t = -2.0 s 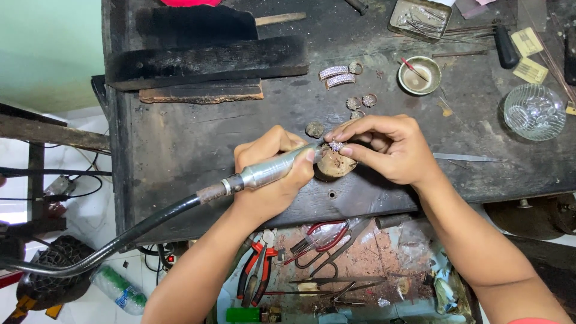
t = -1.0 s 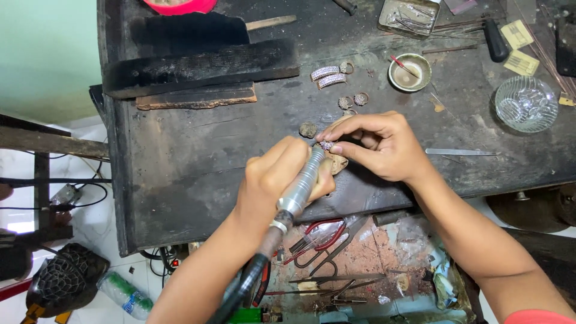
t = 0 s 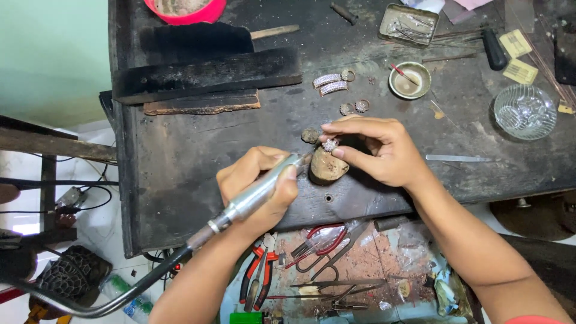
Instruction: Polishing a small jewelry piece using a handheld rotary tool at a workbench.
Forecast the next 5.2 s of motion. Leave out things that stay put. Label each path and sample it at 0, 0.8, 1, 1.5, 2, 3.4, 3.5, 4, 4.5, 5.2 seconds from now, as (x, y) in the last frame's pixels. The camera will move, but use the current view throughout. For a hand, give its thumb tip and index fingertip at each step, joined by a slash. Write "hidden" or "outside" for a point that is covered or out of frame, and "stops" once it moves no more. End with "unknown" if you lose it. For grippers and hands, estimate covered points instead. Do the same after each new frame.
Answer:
silver rotary tool handpiece with black flexible shaft: (256, 194) (272, 192) (272, 190) (273, 190) (273, 190) (272, 189) (273, 190) (305, 205) (315, 205) (289, 203)
left hand: (295, 162)/(283, 172) (307, 163)/(294, 171) (308, 162)/(293, 171) (309, 162)/(293, 172) (310, 162)/(294, 172) (311, 159)/(292, 169) (309, 159)/(292, 170) (327, 172)/(313, 179) (333, 169)/(318, 177) (322, 177)/(304, 176)
right hand: (330, 150)/(326, 131) (329, 157)/(330, 135) (330, 154)/(328, 132) (326, 152)/(330, 146) (329, 152)/(334, 148) stops

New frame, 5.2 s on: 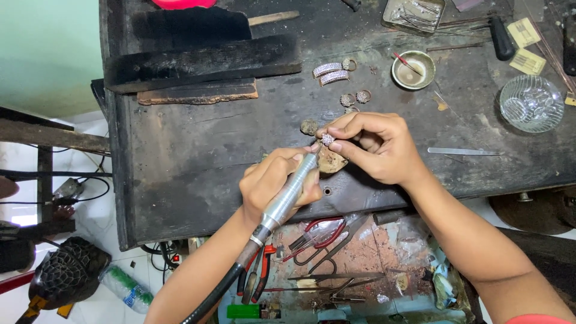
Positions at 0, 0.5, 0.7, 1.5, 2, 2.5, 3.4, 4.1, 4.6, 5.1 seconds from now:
silver rotary tool handpiece with black flexible shaft: (286, 197) (287, 197) (293, 196) (299, 195) (291, 202) (295, 201) (305, 193) (307, 182) (275, 189) (279, 195)
left hand: (320, 170)/(302, 169) (320, 169)/(302, 169) (321, 164)/(304, 169) (322, 161)/(308, 173) (322, 172)/(306, 174) (324, 174)/(307, 170) (323, 161)/(313, 174) (326, 149)/(308, 171) (312, 165)/(296, 167) (315, 169)/(300, 169)

